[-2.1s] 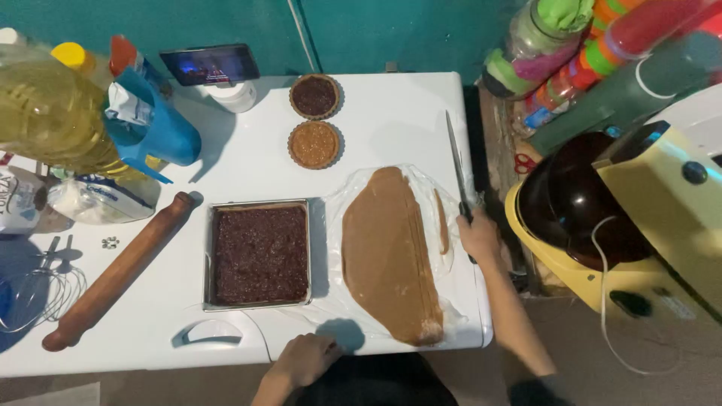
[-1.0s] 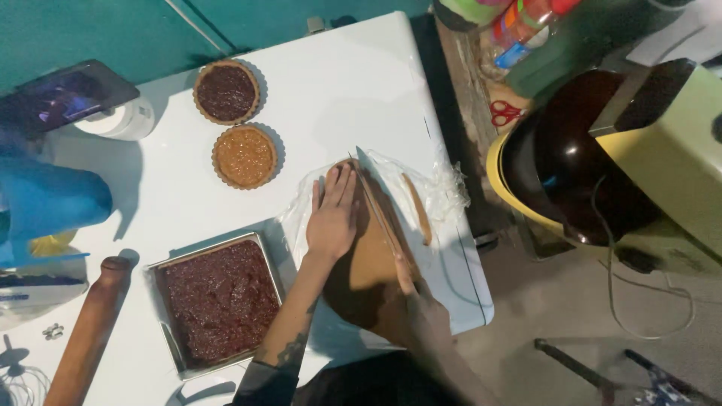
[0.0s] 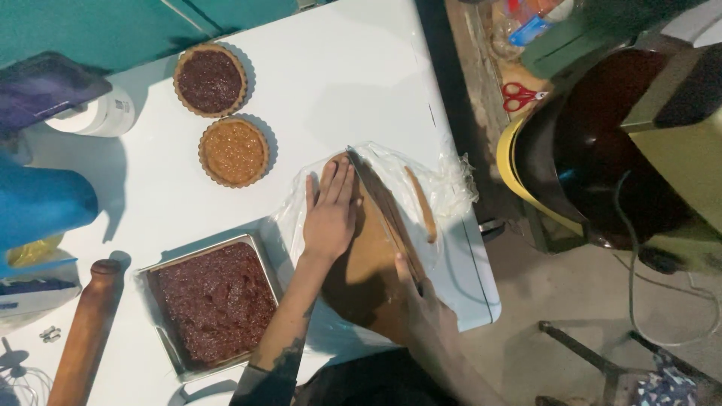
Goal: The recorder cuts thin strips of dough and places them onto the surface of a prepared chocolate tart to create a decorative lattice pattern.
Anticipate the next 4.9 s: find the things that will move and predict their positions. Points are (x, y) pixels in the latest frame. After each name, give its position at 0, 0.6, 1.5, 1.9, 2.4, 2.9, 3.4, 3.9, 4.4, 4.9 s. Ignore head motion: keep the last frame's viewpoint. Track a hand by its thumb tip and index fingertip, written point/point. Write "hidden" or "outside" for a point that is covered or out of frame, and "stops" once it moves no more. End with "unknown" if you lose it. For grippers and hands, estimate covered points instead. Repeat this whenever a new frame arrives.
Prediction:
large black-handled knife: (389, 223) (389, 222) (383, 225) (383, 228) (382, 226) (387, 221) (404, 221) (436, 295) (440, 315) (439, 316)
left hand: (357, 201)/(348, 166) (358, 200)/(351, 165) (359, 200)/(348, 162) (371, 187)/(357, 148) (369, 186)/(354, 149) (363, 193)/(345, 158) (365, 195)/(345, 158) (367, 189)/(349, 152) stops
right hand: (405, 305)/(403, 257) (408, 310)/(403, 252) (384, 310)/(403, 250) (387, 327)/(403, 250) (382, 325)/(401, 245) (391, 302)/(409, 241) (421, 270)/(423, 226) (456, 363)/(457, 316) (463, 384)/(464, 339) (460, 381)/(462, 338)

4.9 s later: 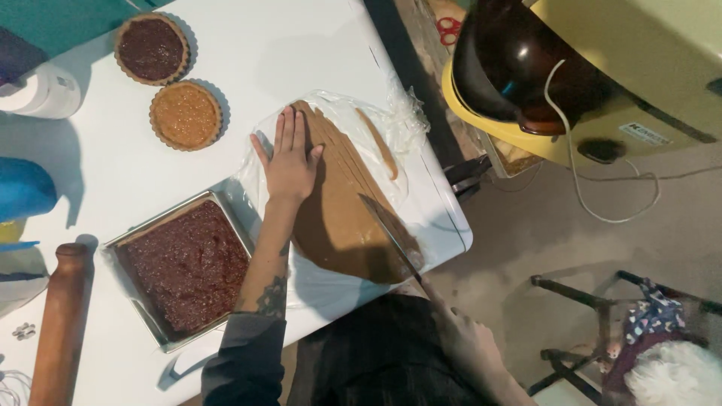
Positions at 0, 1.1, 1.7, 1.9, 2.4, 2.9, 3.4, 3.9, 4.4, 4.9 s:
large black-handled knife: (408, 262) (396, 258) (393, 260) (397, 262) (448, 254) (440, 184) (413, 152) (395, 168) (380, 165) (380, 165)
left hand: (320, 147)/(295, 112) (396, 216)/(397, 175) (384, 237)/(359, 198) (381, 246)/(358, 209) (384, 245)/(358, 208) (362, 242)/(327, 209) (341, 233)/(306, 203) (285, 171)/(260, 141) (264, 116)/(256, 113) (277, 115)/(269, 115)
right hand: (436, 319)/(432, 278) (432, 319)/(422, 286) (423, 317)/(422, 284) (425, 316)/(425, 286) (457, 308)/(470, 275) (457, 238)/(459, 212) (429, 210)/(429, 180) (406, 178)/(402, 160) (330, 106)/(327, 95) (316, 94)/(314, 91)

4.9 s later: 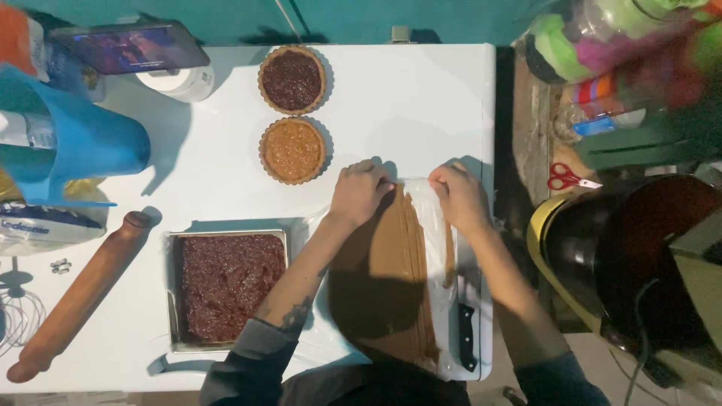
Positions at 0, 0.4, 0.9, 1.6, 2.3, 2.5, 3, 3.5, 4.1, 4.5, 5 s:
left hand: (391, 187)/(383, 182) (397, 188)/(389, 187) (393, 180)/(391, 180) (393, 176)/(390, 179) (399, 188)/(399, 189) (401, 187)/(399, 189) (399, 176)/(391, 175) (401, 174)/(392, 173) (400, 170)/(393, 169) (402, 169)/(394, 166) (396, 201)/(402, 188)
right hand: (433, 184)/(433, 181) (419, 195)/(413, 187) (404, 195)/(404, 180) (413, 202)/(409, 191) (409, 213)/(413, 201) (405, 216)/(411, 204) (407, 219)/(410, 208) (410, 224)/(413, 216) (413, 234)/(415, 227) (421, 254)/(422, 244) (438, 222)/(435, 214)

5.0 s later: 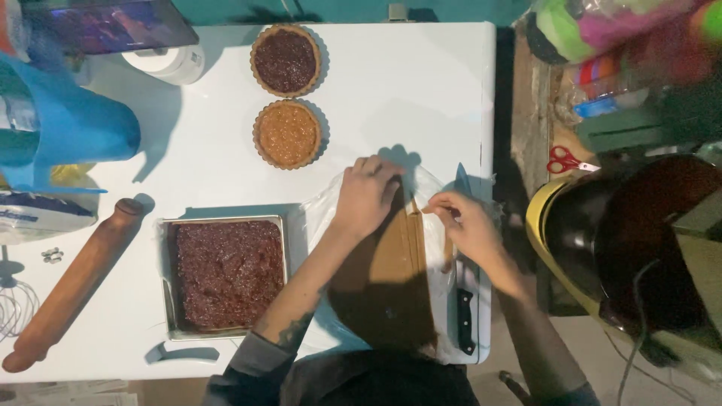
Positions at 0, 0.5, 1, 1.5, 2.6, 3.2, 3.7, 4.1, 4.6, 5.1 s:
left hand: (394, 186)/(401, 173) (377, 223)/(392, 202) (381, 226)/(398, 197) (382, 227)/(402, 200) (376, 229)/(401, 197) stops
right hand: (436, 208)/(433, 200) (433, 218)/(428, 205) (407, 222)/(408, 217) (406, 224)/(408, 216) (406, 230)/(406, 215) (409, 239)/(407, 228) (409, 237)/(407, 229) (408, 243)/(410, 234) (411, 241)/(409, 234) (413, 257)/(411, 250)

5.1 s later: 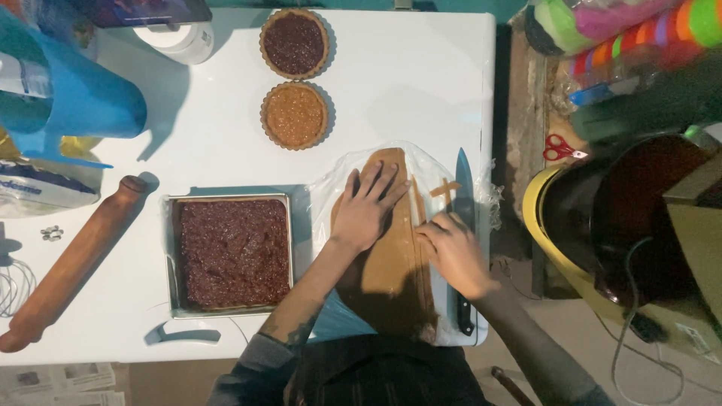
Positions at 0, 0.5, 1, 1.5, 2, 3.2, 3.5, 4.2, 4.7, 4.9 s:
long thin dough strip: (424, 257) (424, 257) (424, 257) (424, 257) (424, 257) (421, 258) (423, 262) (424, 271) (427, 282) (429, 292)
left hand: (383, 212)/(408, 179) (383, 212)/(408, 179) (413, 245)/(415, 229) (416, 240)/(411, 232) (412, 252)/(414, 231) (411, 264)/(418, 222) (411, 265)/(418, 222) (409, 266)/(417, 224) stops
right hand: (421, 239)/(419, 232) (423, 254)/(421, 243) (423, 239)/(424, 227) (424, 247)/(425, 231) (427, 247)/(421, 236) (425, 253)/(421, 242) (425, 259)/(422, 247) (426, 274)/(424, 262) (439, 305)/(432, 291) (442, 315)/(437, 302)

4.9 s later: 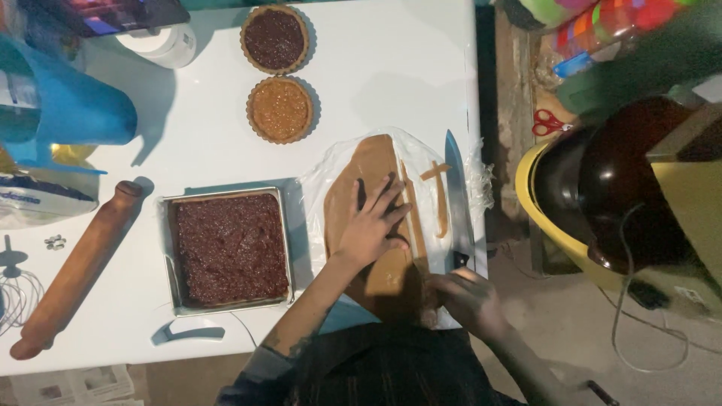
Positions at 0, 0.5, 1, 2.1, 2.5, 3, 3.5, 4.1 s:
large black-handled knife: (459, 219) (459, 219) (459, 219) (459, 219) (459, 219) (459, 219) (467, 212) (487, 218)
long thin dough strip: (425, 271) (429, 296) (444, 320) (469, 316) (456, 257) (437, 250) (423, 237) (419, 231)
left hand: (406, 252)/(410, 206) (406, 251)/(410, 208) (409, 250)/(412, 208) (450, 317)/(465, 290) (452, 265)/(458, 224) (430, 233)/(438, 222) (425, 209)/(425, 207) (415, 196)/(420, 196)
right hand: (439, 292)/(433, 278) (443, 328)/(440, 309) (457, 354)/(462, 343) (475, 330)/(473, 312) (450, 249)/(453, 237) (454, 231)/(455, 219) (466, 259)/(488, 250) (495, 283)/(512, 262)

